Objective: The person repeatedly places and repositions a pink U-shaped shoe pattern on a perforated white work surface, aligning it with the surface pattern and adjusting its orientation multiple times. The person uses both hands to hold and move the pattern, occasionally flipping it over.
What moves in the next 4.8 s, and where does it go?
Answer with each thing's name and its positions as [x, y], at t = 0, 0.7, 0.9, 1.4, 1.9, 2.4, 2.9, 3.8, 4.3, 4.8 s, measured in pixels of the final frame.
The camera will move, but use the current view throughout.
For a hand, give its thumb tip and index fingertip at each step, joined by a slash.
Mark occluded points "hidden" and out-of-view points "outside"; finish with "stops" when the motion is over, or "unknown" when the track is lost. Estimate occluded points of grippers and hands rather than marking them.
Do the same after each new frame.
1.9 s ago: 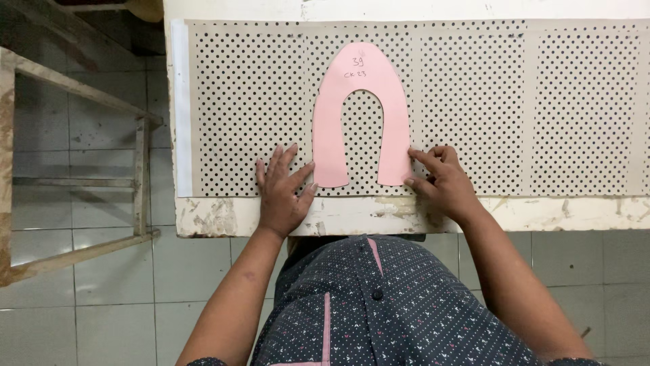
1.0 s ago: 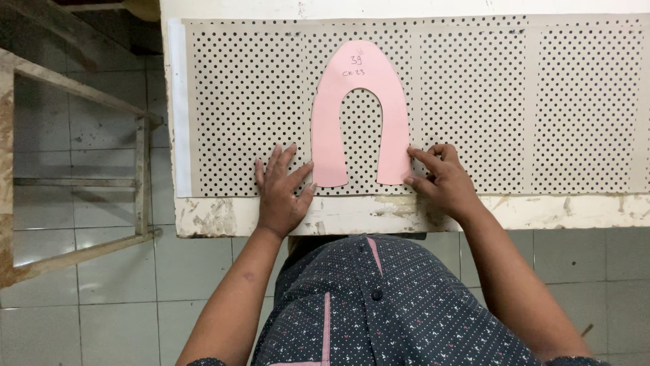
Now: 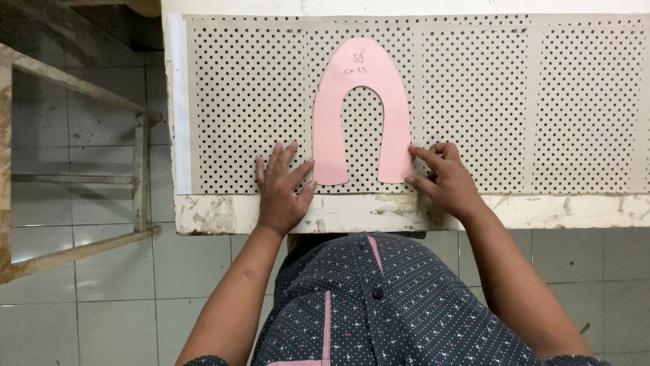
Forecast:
pink U-shaped shoe pattern: [362, 76] [359, 78] [360, 78] [359, 79] [362, 78] [358, 79] [366, 80] [363, 76] [330, 109] [352, 81]
thin gold marking pen: hidden hidden hidden hidden hidden [416, 124] [324, 166] [323, 111] [323, 74] [352, 31]
left hand: [314, 182]/[313, 165] [313, 183]/[311, 165] [313, 182]/[312, 166] [312, 184]/[310, 167] [377, 169]/[357, 128] [398, 184]/[388, 132] [403, 177]/[392, 137] [401, 195]/[396, 147] [392, 194]/[393, 147] [389, 189]/[392, 141]
right hand: [410, 181]/[412, 151] [409, 178]/[410, 152] [408, 178]/[411, 152] [407, 179]/[409, 153] [412, 180]/[416, 153] [408, 138]/[406, 127] [320, 181]/[320, 173] [318, 120]/[320, 121] [317, 81]/[321, 84] [346, 38]/[348, 35]

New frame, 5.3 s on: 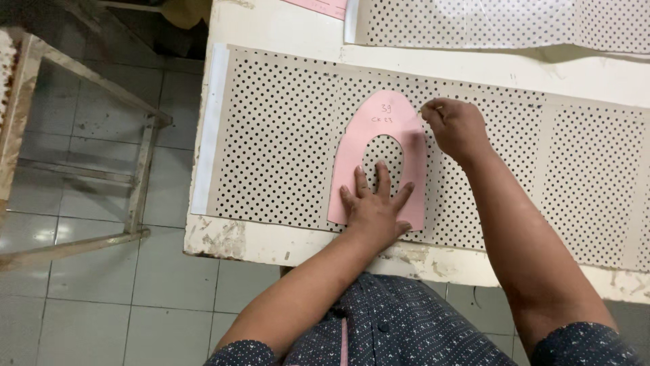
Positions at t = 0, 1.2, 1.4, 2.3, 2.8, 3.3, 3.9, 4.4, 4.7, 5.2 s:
thin gold marking pen: [429, 108] [440, 236] [436, 237] [404, 235] [403, 233] [408, 206] [412, 168] [403, 133] [390, 127] [367, 204]
left hand: [409, 228]/[412, 182] [399, 221]/[411, 190] [398, 222]/[407, 191] [398, 224]/[404, 191] [389, 214]/[398, 190] [348, 199]/[353, 169] [347, 194]/[350, 174] [348, 191]/[350, 172] [345, 190]/[351, 170] [346, 192]/[347, 175]
right hand: [425, 111]/[428, 108] [437, 240]/[438, 236] [431, 241]/[431, 237] [407, 243]/[404, 237] [405, 238]/[405, 232] [404, 209]/[405, 205] [409, 167]/[412, 164] [397, 135]/[399, 133] [383, 130]/[386, 128] [366, 206]/[366, 202]

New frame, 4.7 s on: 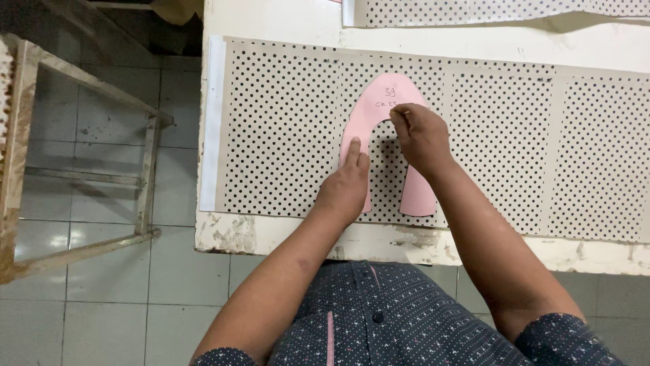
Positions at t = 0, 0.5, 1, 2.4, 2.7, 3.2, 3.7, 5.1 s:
pink U-shaped shoe pattern: [384, 109] [388, 113] [387, 117] [388, 114] [395, 116] [612, 93] [524, 217] [507, 207]
thin gold marking pen: [399, 112] [378, 193] [380, 209] [392, 209] [451, 171] hidden hidden hidden
left hand: [354, 179]/[360, 158] [355, 181]/[356, 164] [358, 196]/[358, 159] [360, 196]/[354, 142] [362, 199]/[363, 170] [366, 201]/[356, 175] [371, 200]/[361, 176] [353, 203]/[350, 179]
right hand: [393, 115]/[395, 113] [377, 195]/[377, 191] [380, 217]/[378, 212] [391, 214]/[391, 213] [443, 174]/[441, 167] [626, 190]/[618, 177] [584, 181]/[598, 169] [509, 227]/[549, 199]

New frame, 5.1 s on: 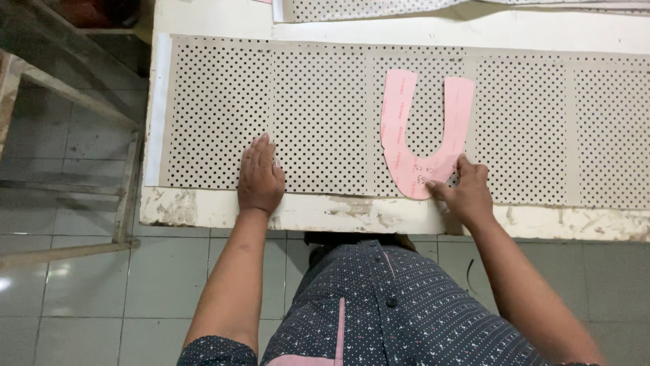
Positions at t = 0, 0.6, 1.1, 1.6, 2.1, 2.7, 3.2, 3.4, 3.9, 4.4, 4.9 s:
pink U-shaped shoe pattern: [426, 167] [424, 158] [425, 153] [427, 154] [425, 156] stops
left hand: [275, 165]/[272, 142] [393, 165]/[379, 134] [393, 161]/[380, 131] [390, 156]/[383, 138] [399, 165]/[381, 135] [399, 168]/[385, 145] [402, 171]/[384, 137] [400, 170]/[384, 137] [398, 169]/[383, 136] [399, 170]/[384, 140] [403, 174]/[386, 147]
right hand: [427, 184]/[463, 157] [458, 161]/[465, 140] [465, 150]/[466, 129] [463, 152]/[467, 131] [458, 161]/[466, 134] [457, 164]/[463, 138] [456, 161]/[463, 133] [456, 163]/[463, 134] [455, 162]/[462, 134] [456, 162]/[463, 135] [455, 165]/[462, 139]

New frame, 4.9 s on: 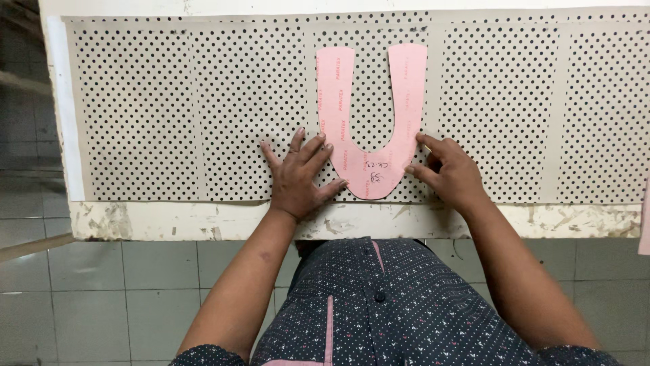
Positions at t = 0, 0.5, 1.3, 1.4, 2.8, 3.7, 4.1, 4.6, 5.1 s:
left hand: [347, 185]/[329, 152] [341, 180]/[322, 122] [342, 168]/[323, 118] [341, 168]/[323, 118] [336, 163]/[321, 121] [335, 161]/[322, 122] [337, 162]/[322, 124] [336, 163]/[323, 125] [327, 156]/[323, 124]
right hand: [408, 173]/[419, 139] [407, 170]/[422, 130] [407, 163]/[422, 122] stops

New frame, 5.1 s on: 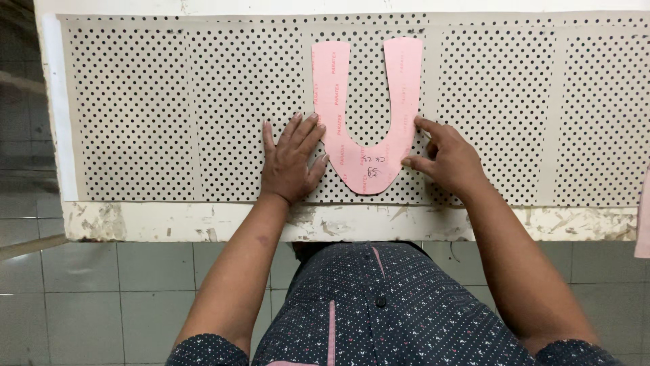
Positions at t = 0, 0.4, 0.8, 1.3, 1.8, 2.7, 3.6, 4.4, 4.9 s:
pink U-shaped shoe pattern: [368, 157] [367, 157] [368, 157] [368, 158] [367, 157] [370, 156] [406, 167] [389, 155] [386, 154]
thin gold marking pen: hidden hidden hidden hidden hidden [421, 123] [326, 135] [315, 42] [316, 27]
left hand: [325, 159]/[321, 127] [339, 170]/[322, 127] [340, 170]/[324, 129] [339, 170]/[323, 129] [338, 169]/[320, 129] [335, 146]/[323, 122] [380, 174]/[368, 153] [355, 139]/[345, 98] [341, 126]/[337, 81]
right hand: [404, 164]/[420, 121] [406, 165]/[421, 122] [406, 166]/[421, 122] [406, 166]/[420, 122] [403, 166]/[418, 122] [408, 138]/[418, 120] [327, 144]/[328, 144] [310, 42]/[316, 43] [311, 28]/[315, 27]

